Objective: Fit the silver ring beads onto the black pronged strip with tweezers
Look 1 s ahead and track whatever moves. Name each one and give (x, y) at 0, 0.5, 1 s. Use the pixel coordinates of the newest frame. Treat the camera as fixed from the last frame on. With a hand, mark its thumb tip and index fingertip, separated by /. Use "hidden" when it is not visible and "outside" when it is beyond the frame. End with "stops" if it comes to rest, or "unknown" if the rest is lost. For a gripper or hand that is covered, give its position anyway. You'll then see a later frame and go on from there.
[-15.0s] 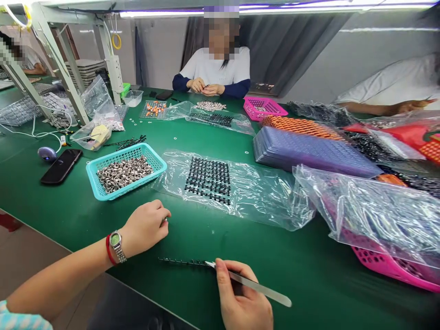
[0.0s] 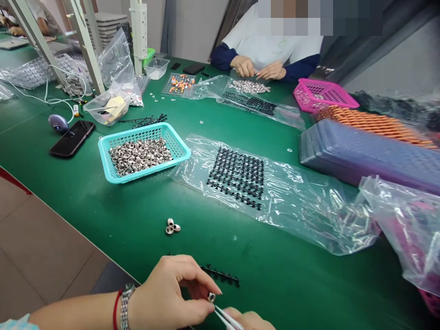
left hand: (213, 314)/(222, 300) (211, 293)/(217, 288) (161, 200)/(162, 204)

